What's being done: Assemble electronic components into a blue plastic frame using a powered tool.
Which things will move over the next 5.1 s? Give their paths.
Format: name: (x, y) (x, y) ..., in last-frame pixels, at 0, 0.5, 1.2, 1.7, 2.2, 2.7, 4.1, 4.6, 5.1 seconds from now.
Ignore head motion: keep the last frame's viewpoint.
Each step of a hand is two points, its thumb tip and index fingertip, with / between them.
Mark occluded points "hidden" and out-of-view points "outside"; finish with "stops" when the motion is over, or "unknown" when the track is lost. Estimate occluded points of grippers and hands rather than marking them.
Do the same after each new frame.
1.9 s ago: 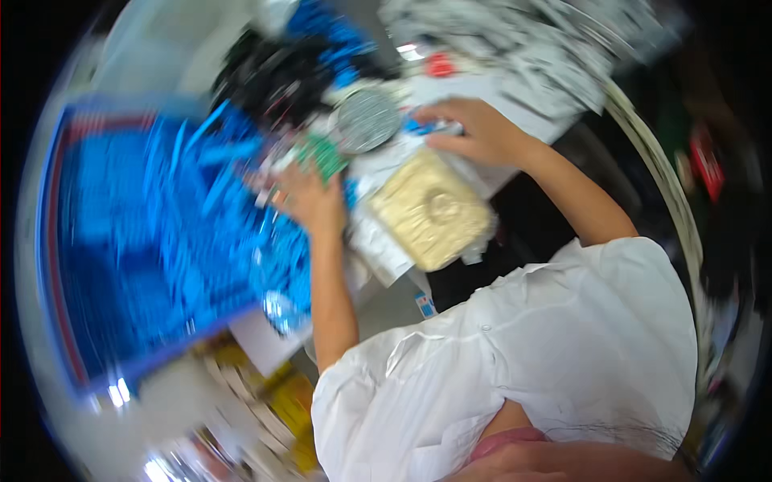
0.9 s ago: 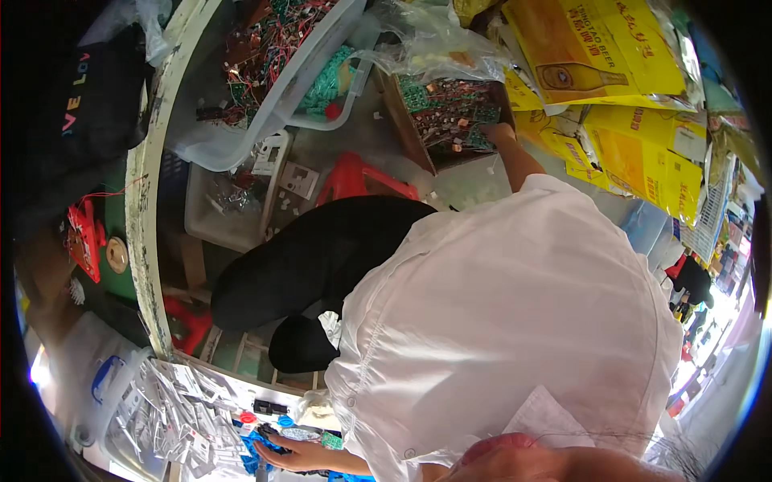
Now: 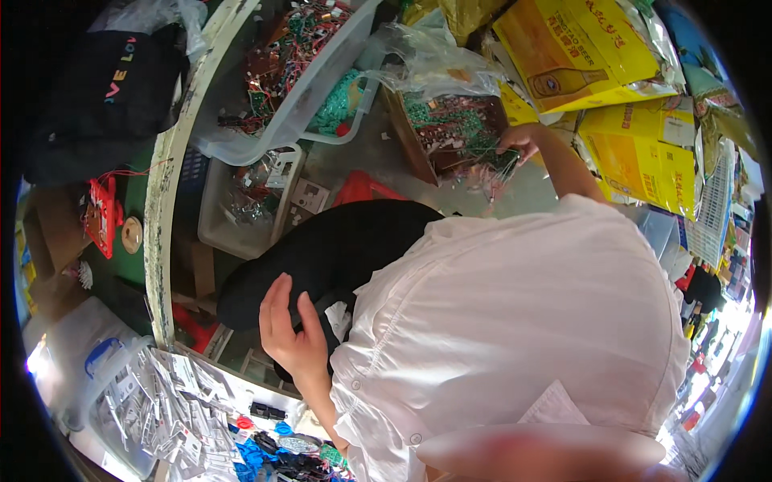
small stack of wired green circuit boards: (489, 164) (466, 149) (272, 177) (260, 401) outside (343, 466) stops
left hand: (297, 293)/(284, 277) (320, 283)/(309, 269) (318, 230)/(280, 210) (281, 401)/(271, 402) (352, 475)/(354, 478) (355, 461)/(367, 471) (257, 388)/(247, 383) (266, 381)/(262, 375) (265, 371)/(261, 365)
right hand: (497, 152)/(495, 154) (476, 136)/(479, 138) (295, 191)/(275, 167) (248, 382)/(235, 376) (336, 474)/(326, 470) (330, 456)/(306, 457) (427, 108)/(428, 113) (436, 109)/(434, 114) (438, 106)/(449, 108)

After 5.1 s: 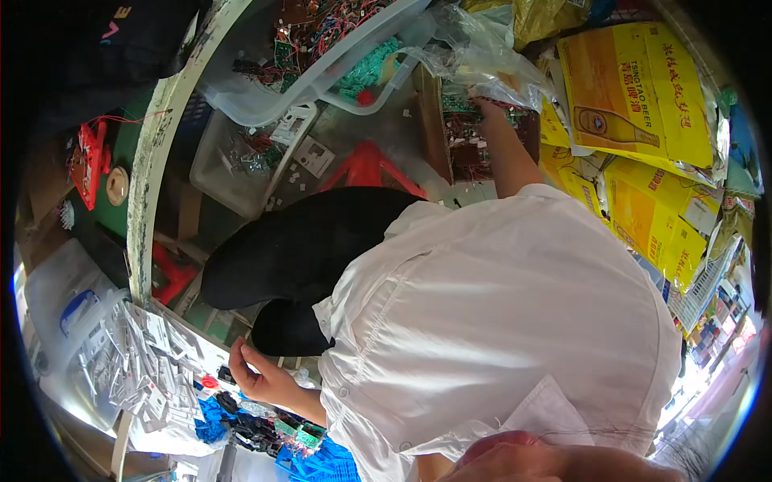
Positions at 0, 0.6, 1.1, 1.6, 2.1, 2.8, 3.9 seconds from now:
large stack of wired green circuit boards: hidden hidden (501, 148) (324, 150) (271, 441) (292, 448) (294, 442)
left hand: (240, 349)/(237, 341) (248, 342)/(246, 335) (246, 324)/(243, 317) (303, 281)/(247, 231) (285, 449)/(278, 449) (301, 455)/(300, 457) (303, 453)/(303, 455)
right hand: (473, 101)/(483, 106) (482, 87)/(491, 91) (512, 152)/(503, 146) (374, 148)/(331, 116) (270, 441)/(249, 432) (284, 446)/(280, 440) (287, 443)/(283, 437)

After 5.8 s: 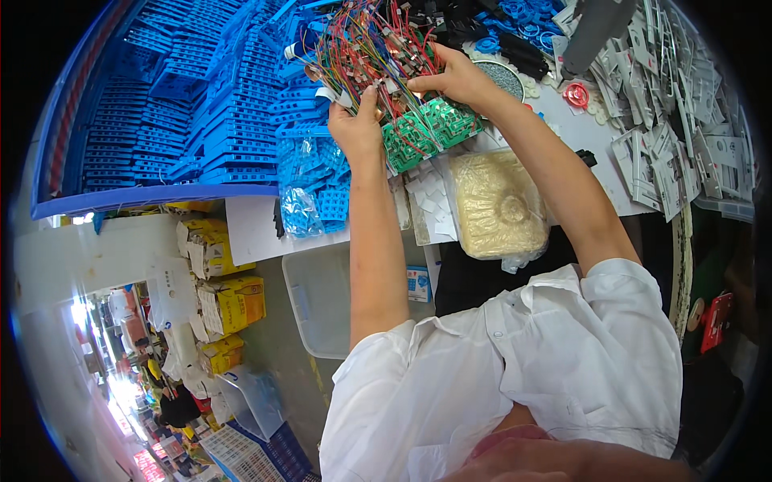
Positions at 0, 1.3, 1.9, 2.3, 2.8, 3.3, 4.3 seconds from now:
large stack of wired green circuit boards: (392, 90) (402, 89) (392, 86) (389, 85) (378, 87) (405, 100) (403, 89)
left hand: (373, 86)/(358, 83) (392, 115)/(351, 117) (402, 115)/(371, 117) (397, 116)/(350, 111) (398, 131)/(362, 107) (417, 140)/(379, 116) (436, 163)/(441, 141)
right hand: (407, 86)/(404, 57) (412, 78)/(412, 70) (401, 80)/(425, 59) (404, 72)/(430, 51) (390, 100)/(402, 65) (443, 78)/(443, 57) (545, 145)/(537, 136)

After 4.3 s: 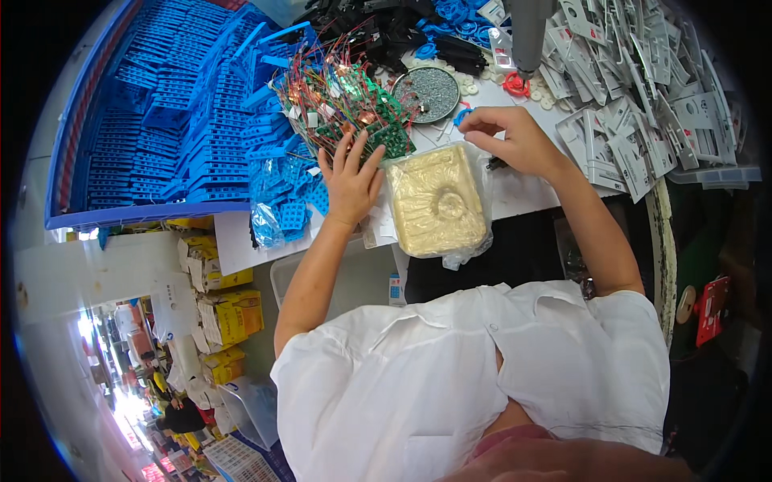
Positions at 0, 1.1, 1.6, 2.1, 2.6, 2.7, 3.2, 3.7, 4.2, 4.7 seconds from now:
round blue plastic dial: hidden (435, 52) (447, 114) (459, 207) (454, 204) (454, 204) (458, 205) (468, 192) stops
left hand: (380, 171)/(382, 150) (400, 234)/(395, 227) (404, 232)/(402, 227) (419, 237)/(418, 229) (447, 231)/(449, 213) (447, 231)/(449, 212) (451, 259)/(457, 219) (461, 245)/(468, 204) (461, 247)/(461, 205) (464, 247)/(465, 209)
right hand: (471, 138)/(464, 131) (437, 60)/(430, 46) (453, 17)/(455, 4) (457, 229)/(464, 196) (459, 200)/(461, 191) (459, 199)/(465, 195) (465, 199)/(464, 187) (613, 154)/(616, 141) (504, 191)/(497, 175) (522, 157)/(518, 148)

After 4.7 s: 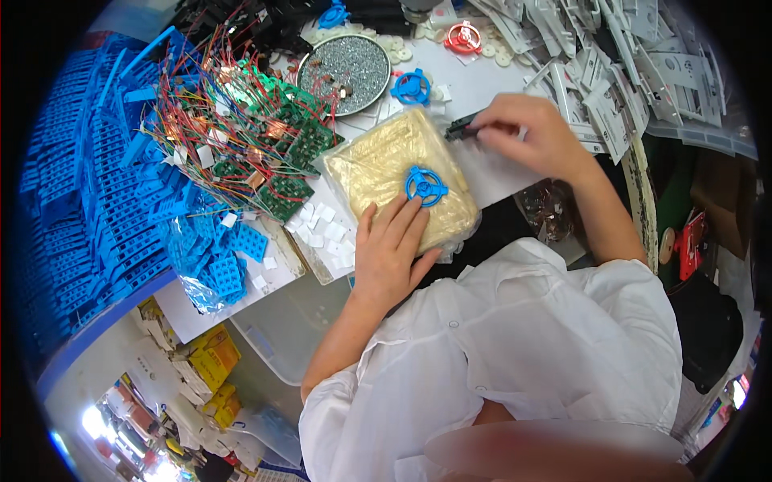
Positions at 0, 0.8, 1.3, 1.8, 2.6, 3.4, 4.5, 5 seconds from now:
blue plastic keypad frame: (152, 61) (152, 61) (152, 61) (149, 53) (351, 193) (387, 247) (424, 243) (419, 248)
white printed faceplate: hidden hidden outside outside (435, 242) (434, 174) (416, 279) (410, 278)
left hand: (435, 253)/(427, 212) (344, 244)/(339, 219) (110, 112)/(112, 116) (127, 61)/(125, 55) (362, 304)/(312, 295) (309, 260)/(348, 215) (386, 275)/(363, 242) (369, 274)/(354, 247)
right hand: (489, 136)/(481, 123) outside unknown

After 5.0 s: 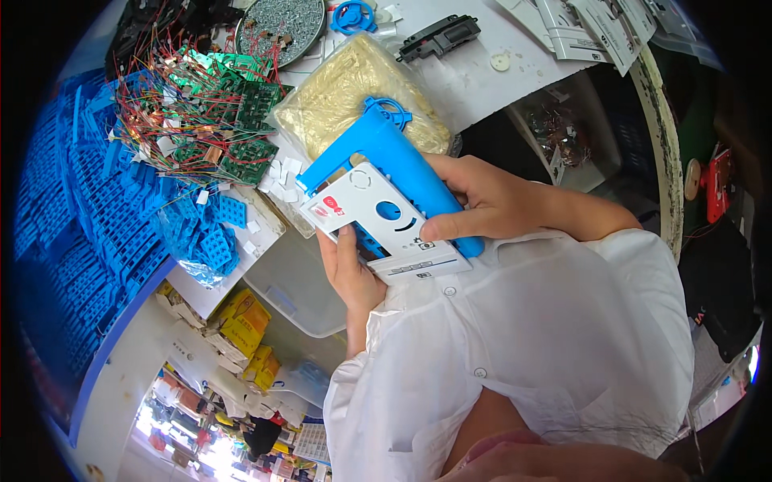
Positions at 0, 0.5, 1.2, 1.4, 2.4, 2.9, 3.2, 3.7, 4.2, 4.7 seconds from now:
blue plastic keypad frame: (391, 187) (388, 182) (382, 180) (380, 181) (380, 195) (365, 181) (351, 164) (370, 186) (369, 124) (364, 121)
white printed faceplate: (384, 222) (379, 228) (369, 215) (371, 217) (374, 208) (364, 203) (363, 201) (364, 188) (361, 124) (356, 121)
left hand: (342, 223)/(327, 196) (336, 225)/(318, 200) (339, 220)/(311, 191) (342, 222)/(321, 193) (333, 243)/(300, 209) (333, 243)/(316, 210) (324, 254)/(306, 214) (317, 210)/(258, 174) (326, 144)/(277, 112) (328, 149)/(290, 120)
right hand: (428, 242)/(387, 185) (419, 213)/(388, 183) (422, 235)/(375, 178) (420, 238)/(373, 180) (407, 190)/(379, 155) (413, 197)/(376, 146) (443, 186)/(400, 134) (443, 141)/(398, 62) (396, 108)/(366, 50) (393, 110)/(368, 57)

